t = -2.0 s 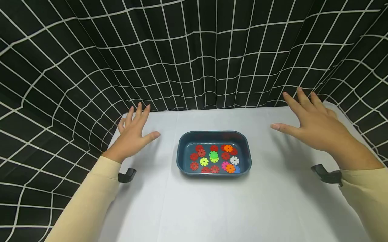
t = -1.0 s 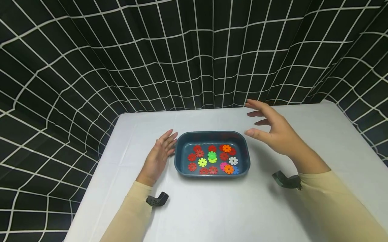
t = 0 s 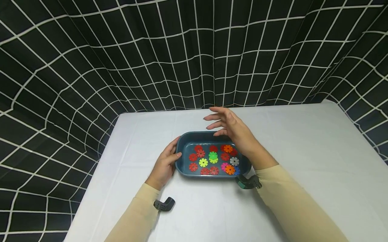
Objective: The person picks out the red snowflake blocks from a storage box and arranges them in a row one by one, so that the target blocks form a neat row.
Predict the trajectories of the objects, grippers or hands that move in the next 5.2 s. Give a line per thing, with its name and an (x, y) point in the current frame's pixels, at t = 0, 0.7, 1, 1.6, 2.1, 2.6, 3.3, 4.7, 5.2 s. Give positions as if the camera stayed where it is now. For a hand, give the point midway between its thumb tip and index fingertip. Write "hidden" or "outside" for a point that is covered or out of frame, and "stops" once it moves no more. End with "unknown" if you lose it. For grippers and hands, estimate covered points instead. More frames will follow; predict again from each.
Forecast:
red snowflake block: (201, 153) (201, 153) (201, 153) (200, 155) (200, 151) (201, 139) (217, 132) (264, 143) (263, 146)
right hand: (220, 110) (200, 130) (198, 141) (201, 153) (202, 153) (203, 138) (218, 131) (266, 139) (265, 144)

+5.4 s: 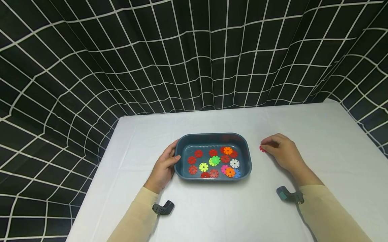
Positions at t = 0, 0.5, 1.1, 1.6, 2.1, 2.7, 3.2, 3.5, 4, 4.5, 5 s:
red snowflake block: (199, 154) (199, 154) (199, 154) (199, 154) (199, 154) (199, 154) (199, 154) (198, 155) (199, 157) (197, 152) (200, 145)
right hand: (267, 146) (278, 131) (287, 115) (262, 109) (223, 125) (200, 142) (199, 152) (200, 154) (200, 156) (199, 152) (201, 143)

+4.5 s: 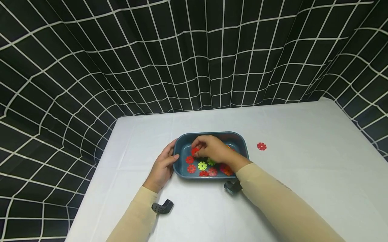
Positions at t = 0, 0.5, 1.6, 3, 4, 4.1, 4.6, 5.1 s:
red snowflake block: (195, 151) (198, 144) (234, 135) (272, 146) stops
right hand: (197, 151) (199, 142) (236, 131) (275, 143) (290, 129) (291, 127) (282, 122) (247, 125)

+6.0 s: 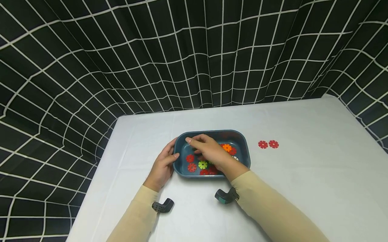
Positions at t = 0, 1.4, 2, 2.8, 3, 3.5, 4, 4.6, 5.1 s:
red snowflake block: (190, 159) (182, 168) (183, 159) (196, 151) (204, 152) (223, 146) (243, 144) (275, 135) (288, 139)
right hand: (192, 140) (186, 167) (185, 158) (200, 148) (207, 149) (226, 144) (247, 141) (280, 132) (292, 136)

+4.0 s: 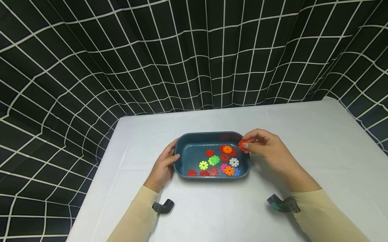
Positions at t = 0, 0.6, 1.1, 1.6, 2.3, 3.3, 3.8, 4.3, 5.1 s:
red snowflake block: (243, 145) (275, 137) (288, 141) (285, 145) stops
right hand: (247, 142) (281, 134) (292, 138) (290, 141) (302, 130) (276, 119) (235, 126) (211, 136) (211, 153)

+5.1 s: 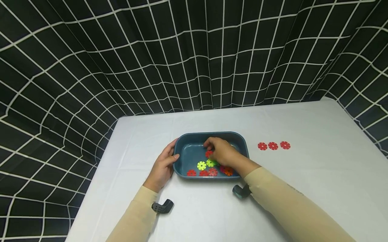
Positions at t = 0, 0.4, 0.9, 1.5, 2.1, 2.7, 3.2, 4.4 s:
red snowflake block: (209, 154) (209, 150) (208, 144) (214, 140) (232, 137) (252, 140) (287, 139) (291, 144)
right hand: (210, 153) (209, 151) (210, 143) (216, 138) (235, 136) (256, 137) (291, 136) (298, 141)

